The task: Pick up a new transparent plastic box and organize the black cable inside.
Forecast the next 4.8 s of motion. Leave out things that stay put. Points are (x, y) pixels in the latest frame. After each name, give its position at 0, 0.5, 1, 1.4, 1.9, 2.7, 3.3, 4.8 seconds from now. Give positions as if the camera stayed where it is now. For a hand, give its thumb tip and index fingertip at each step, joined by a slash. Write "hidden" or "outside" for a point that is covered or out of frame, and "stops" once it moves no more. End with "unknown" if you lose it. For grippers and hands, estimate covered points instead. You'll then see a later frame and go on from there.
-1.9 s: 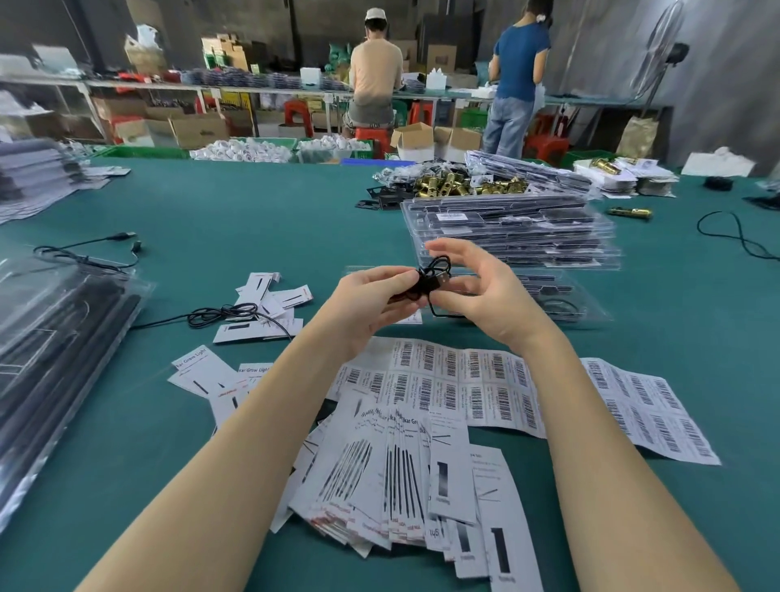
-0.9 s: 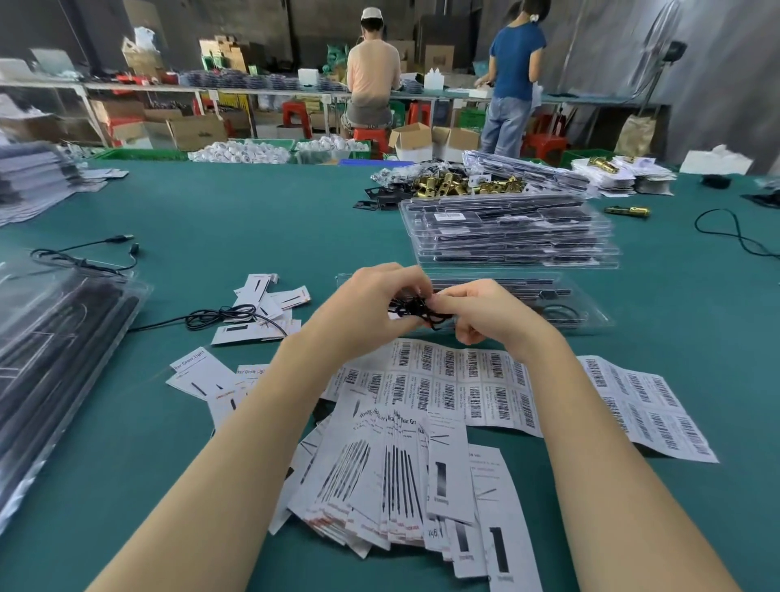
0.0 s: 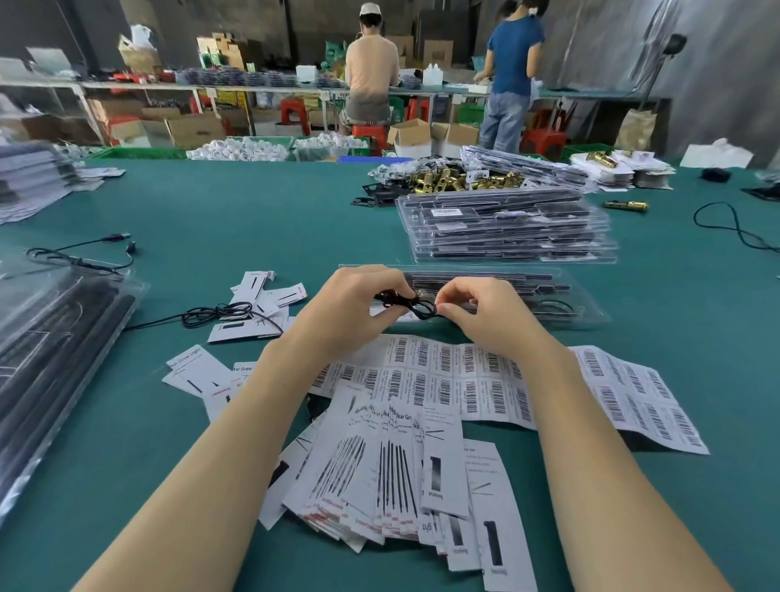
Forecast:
left hand: (403, 306)/(408, 295) (394, 311)/(399, 302) (384, 298)/(400, 289) (395, 307)/(406, 289) (402, 311)/(413, 296) (423, 322)/(409, 290) (431, 328)/(406, 289) unknown
right hand: (438, 305)/(434, 309) (441, 285)/(437, 291) (442, 289)/(438, 294) (442, 292)/(437, 296) (440, 293)/(436, 296) (443, 289)/(438, 292) (442, 285)/(439, 287) (310, 280)/(298, 282)

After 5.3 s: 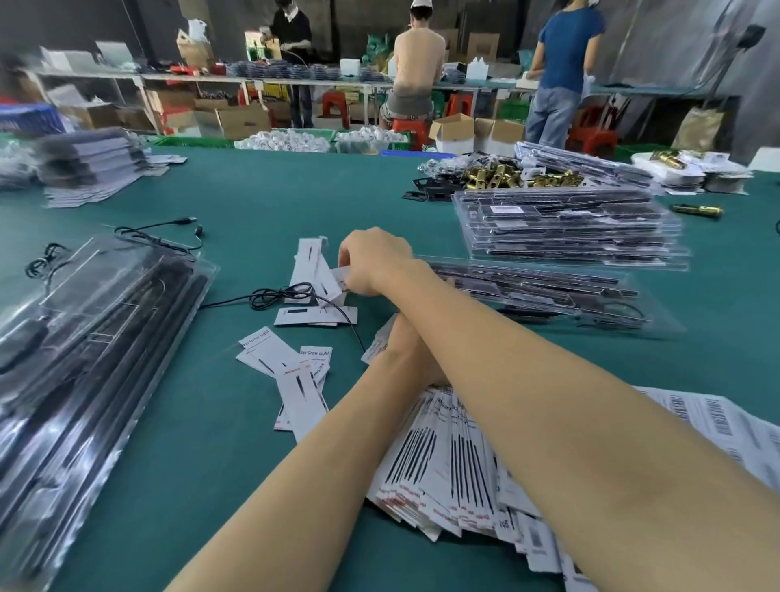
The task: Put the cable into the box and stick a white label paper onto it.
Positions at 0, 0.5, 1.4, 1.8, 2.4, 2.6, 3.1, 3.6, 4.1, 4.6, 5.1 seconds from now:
white printed label card: (341, 277) (464, 303) (451, 287) (443, 284) (444, 290) (446, 288) (449, 292) (450, 296) (451, 294) (451, 288) (448, 288)
right hand: (355, 269)/(342, 262) (474, 298)/(474, 299) (482, 296)/(476, 292) (483, 304)/(460, 283) (465, 318)/(461, 292) (457, 321)/(461, 296) (448, 322)/(445, 288) (437, 320)/(435, 289) (436, 319)/(435, 288) (434, 321)/(438, 288) (437, 326)/(446, 304)

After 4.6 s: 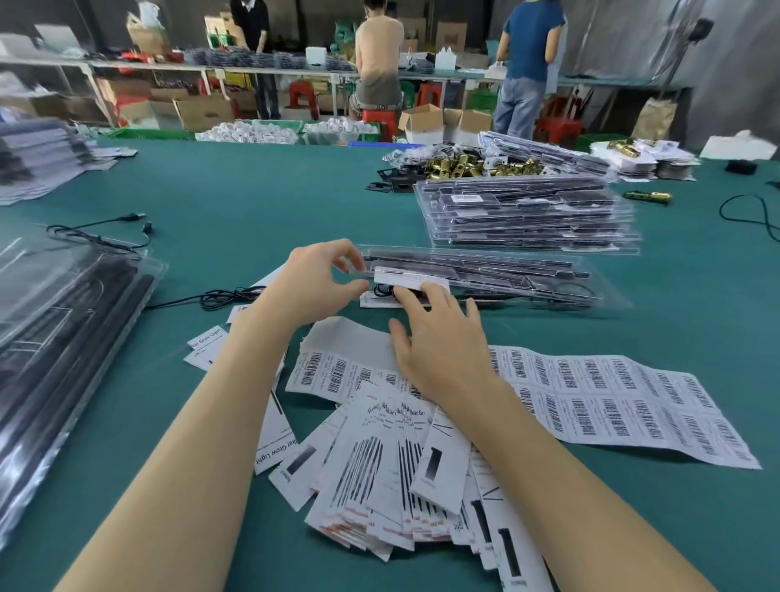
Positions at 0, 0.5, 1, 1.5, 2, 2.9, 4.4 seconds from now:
clear plastic blister box with black lamp: (487, 277) (489, 279) (489, 280) (487, 277) (491, 277) (495, 254) (487, 221)
white printed label card: (411, 280) (408, 279) (409, 280) (411, 286) (411, 286) (413, 281) (412, 237)
left hand: (369, 281)/(363, 272) (381, 273)/(364, 277) (380, 282)/(370, 288) (360, 277)/(364, 295) (360, 283)/(351, 281) (358, 277)/(358, 264) (377, 225)/(372, 228)
right hand: (393, 313)/(398, 280) (396, 318)/(406, 296) (416, 306)/(419, 303) (460, 295)/(458, 288) (458, 293)/(456, 293) (459, 295)/(456, 301) (487, 254)/(488, 255)

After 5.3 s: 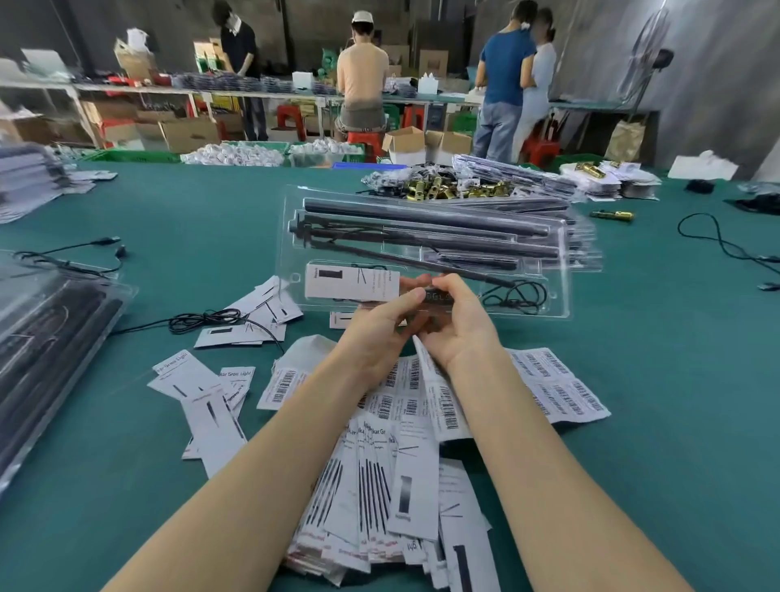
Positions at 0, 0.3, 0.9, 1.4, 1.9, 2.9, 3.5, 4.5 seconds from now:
clear plastic blister box with black lamp: (424, 253) (425, 251) (394, 247) (379, 252) (380, 256) (371, 270) (378, 290) (380, 271)
white printed label card: (352, 283) (354, 282) (317, 277) (301, 281) (303, 285) (296, 288) (301, 297) (303, 301)
left hand: (422, 296)/(430, 287) (423, 298)/(429, 288) (388, 279)/(390, 269) (370, 285)/(365, 268) (372, 289)/(365, 271) (369, 279)/(363, 282) (381, 278)/(368, 286) (386, 291)/(378, 288)
right hand: (424, 283)/(420, 282) (423, 285)/(422, 283) (469, 270)/(467, 275) (499, 293)/(498, 282) (500, 293)/(504, 292) (480, 285)/(481, 290) (489, 285)/(492, 288) (493, 283)/(499, 275)

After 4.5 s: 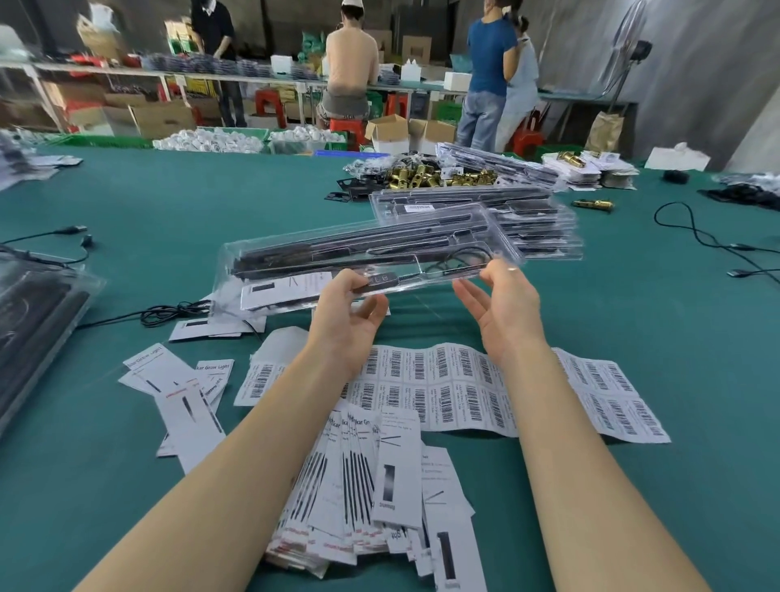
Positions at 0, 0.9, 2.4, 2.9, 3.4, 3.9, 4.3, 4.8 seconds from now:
clear plastic blister box with black lamp: (366, 259) (367, 256) (370, 237) (369, 273) (364, 280) (360, 279) (364, 284) (363, 284)
left hand: (373, 279)/(364, 277) (383, 281)/(380, 275) (389, 280)/(379, 264) (432, 306)/(411, 321) (464, 286)/(467, 286) (458, 281)/(458, 287) (455, 283)/(455, 278) (445, 288)/(451, 275)
right hand: (481, 270)/(486, 262) (479, 283)/(488, 272) (505, 253)/(498, 251) (477, 288)/(490, 276) (471, 295)/(495, 275) (469, 299)/(494, 280) (470, 303)/(468, 292) (479, 316)/(462, 304)

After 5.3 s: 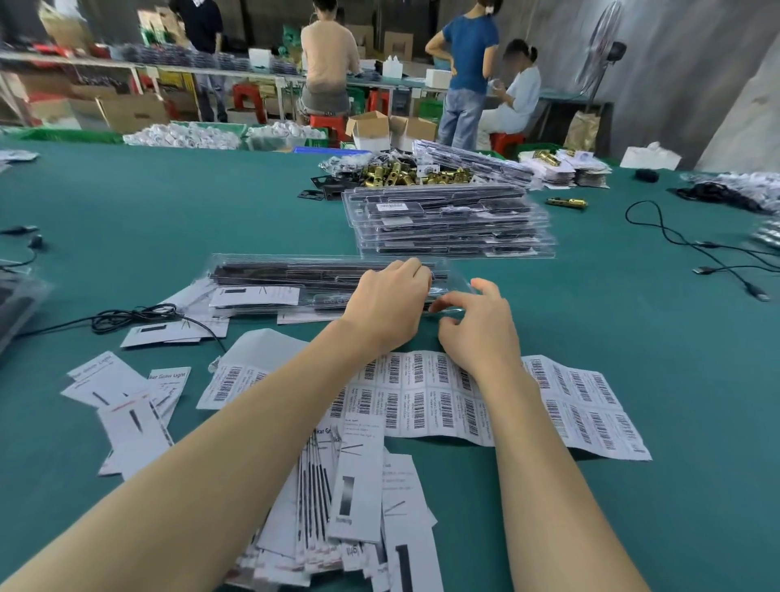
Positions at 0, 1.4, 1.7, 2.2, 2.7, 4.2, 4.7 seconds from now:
clear plastic blister box with black lamp: (329, 287) (336, 286) (340, 280) (353, 278) (357, 253) (384, 256) (374, 278)
coiled black cable: hidden hidden hidden hidden hidden (460, 273) (440, 296)
white printed label card: (255, 295) (255, 295) (254, 296) (264, 293) (274, 248) (443, 280) (433, 303)
left hand: (412, 290)/(419, 277) (422, 313)/(425, 317) (422, 305)/(430, 302) (404, 305)/(429, 270) (409, 276)/(451, 246) (248, 257)/(248, 265) (256, 282)/(253, 285)
right hand: (452, 315)/(431, 307) (467, 300)/(479, 303) (466, 289)/(469, 289) (471, 293)/(472, 291) (488, 278)/(487, 276) (509, 262)/(510, 264) (481, 277)/(497, 281)

